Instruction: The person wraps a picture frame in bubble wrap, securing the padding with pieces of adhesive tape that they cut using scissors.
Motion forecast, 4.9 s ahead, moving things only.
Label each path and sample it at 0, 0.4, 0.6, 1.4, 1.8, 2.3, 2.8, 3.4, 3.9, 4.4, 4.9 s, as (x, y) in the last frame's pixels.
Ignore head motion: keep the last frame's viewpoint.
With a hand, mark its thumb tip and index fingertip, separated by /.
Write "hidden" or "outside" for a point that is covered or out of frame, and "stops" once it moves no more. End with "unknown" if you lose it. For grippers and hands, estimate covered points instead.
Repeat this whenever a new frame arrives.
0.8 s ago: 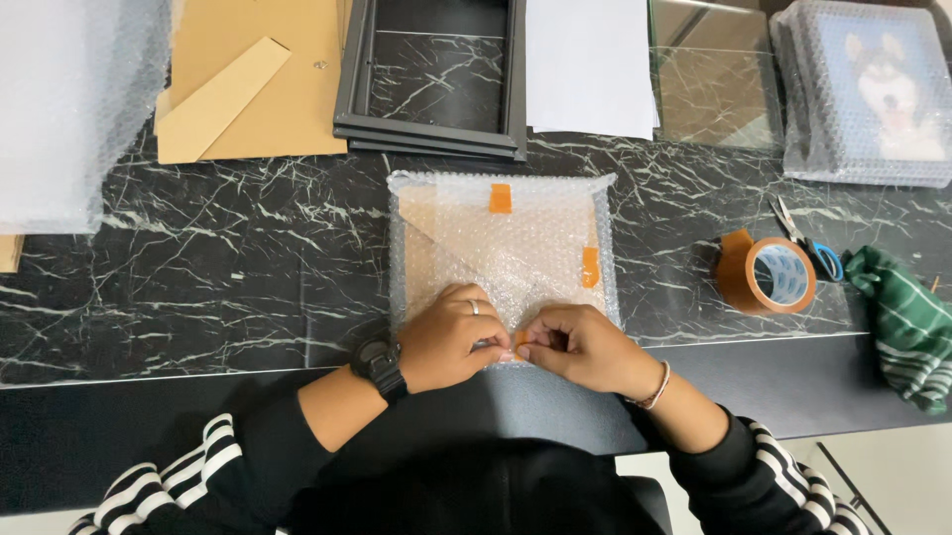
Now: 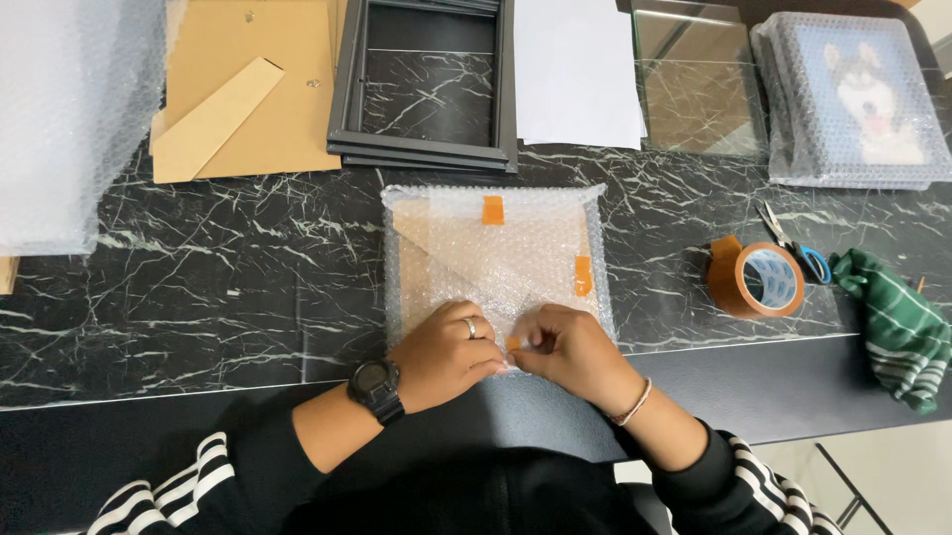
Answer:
bubble-wrapped framed cartoon picture: (497, 279) (497, 280) (497, 281) (500, 281) (499, 284) (499, 288) (498, 288) (507, 272) (547, 249) (515, 322) (512, 267)
left hand: (502, 362)/(494, 362) (505, 364)/(493, 362) (504, 366)/(485, 366) (497, 374)/(518, 348) (498, 381)/(511, 344) (440, 393)/(459, 334) (382, 187)/(379, 202) (375, 152)/(387, 173) (370, 256)/(373, 210) (397, 422)/(412, 408) (401, 366)/(409, 356)
right hand: (516, 354)/(521, 331) (515, 361)/(512, 344) (514, 365)/(510, 345) (511, 391)/(512, 337) (524, 383)/(524, 331) (561, 383)/(560, 320) (605, 167)/(594, 202) (625, 171)/(620, 180) (706, 261)/(716, 218) (643, 405)/(639, 382) (621, 355)/(610, 335)

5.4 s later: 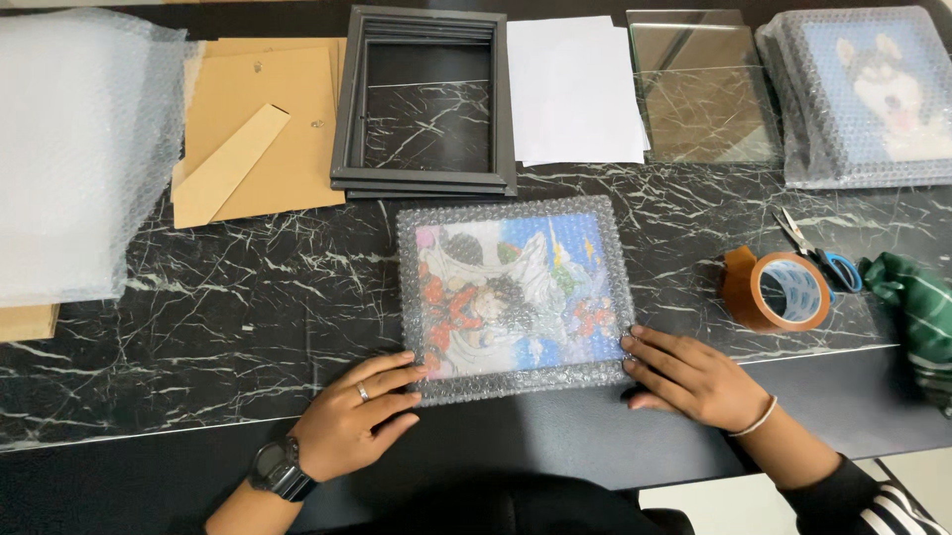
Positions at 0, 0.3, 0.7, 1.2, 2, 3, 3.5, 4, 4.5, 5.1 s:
bubble-wrapped framed cartoon picture: (515, 297) (512, 300) (512, 298) (518, 297) (514, 300) (551, 332) (566, 336) (582, 336) (611, 336) (633, 323)
left hand: (418, 418)/(421, 400) (419, 333)/(418, 313) (504, 285)/(502, 234) (429, 271)/(407, 218) (430, 354)/(410, 293) (460, 393)/(433, 381) (477, 390)/(469, 359) (494, 395)/(486, 361) (400, 219)/(416, 176) (467, 174)/(489, 147)
right hand: (629, 405)/(628, 365) (616, 353)/(621, 310) (506, 302)/(512, 243) (573, 270)/(592, 221) (608, 371)/(650, 321) (630, 265)/(639, 274) (633, 302)/(649, 293) (657, 344)/(671, 279) (686, 350)/(703, 289) (707, 336)/(729, 285)

